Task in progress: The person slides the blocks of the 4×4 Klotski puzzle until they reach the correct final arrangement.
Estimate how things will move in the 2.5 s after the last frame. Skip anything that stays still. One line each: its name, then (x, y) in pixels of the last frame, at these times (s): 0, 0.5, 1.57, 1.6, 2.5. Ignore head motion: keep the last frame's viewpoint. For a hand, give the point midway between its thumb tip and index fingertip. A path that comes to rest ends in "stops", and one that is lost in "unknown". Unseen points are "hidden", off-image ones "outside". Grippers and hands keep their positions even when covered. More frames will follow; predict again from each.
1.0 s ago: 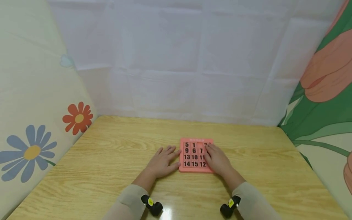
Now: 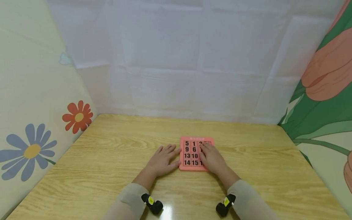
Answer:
right hand: (189, 147) (195, 149) (196, 151) (196, 151) (195, 147)

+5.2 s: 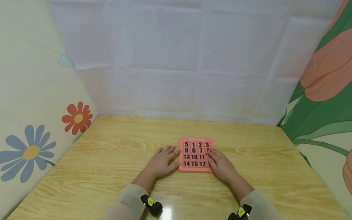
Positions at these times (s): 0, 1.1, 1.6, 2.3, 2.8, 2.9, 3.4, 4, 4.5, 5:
pink number 12 tile: (202, 164) (202, 164) (202, 164) (202, 164) (202, 164) (202, 164) (202, 164) (203, 164) (208, 164) (210, 164)
right hand: (196, 154) (199, 166) (198, 163) (197, 160) (196, 160) (195, 161) (188, 168) (188, 170) (193, 169) (195, 170)

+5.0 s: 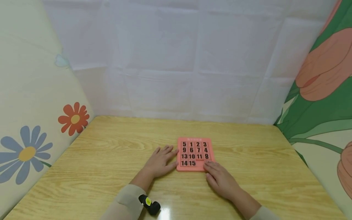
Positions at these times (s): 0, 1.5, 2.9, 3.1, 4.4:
pink number 15 tile: (192, 163) (193, 164) (200, 164) hidden hidden
right hand: (193, 169) (180, 168) (186, 166) (181, 167) (179, 166)

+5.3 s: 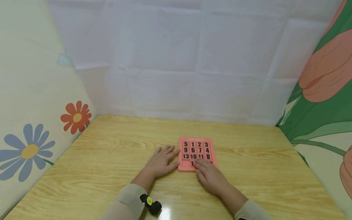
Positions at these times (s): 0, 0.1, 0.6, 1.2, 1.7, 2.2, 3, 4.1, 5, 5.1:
right hand: (183, 166) (182, 166) (177, 160) (174, 159) (175, 161) (175, 164) (175, 165) (175, 152) (175, 155) (175, 155)

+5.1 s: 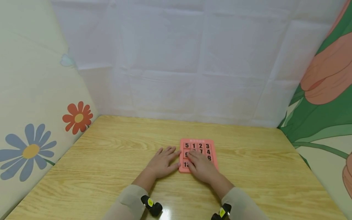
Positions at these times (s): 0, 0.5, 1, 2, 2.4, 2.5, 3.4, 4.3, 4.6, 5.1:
right hand: (176, 157) (176, 159) (176, 160) (176, 150) (174, 149) (174, 150) (174, 153) (175, 155) (175, 154) (182, 150)

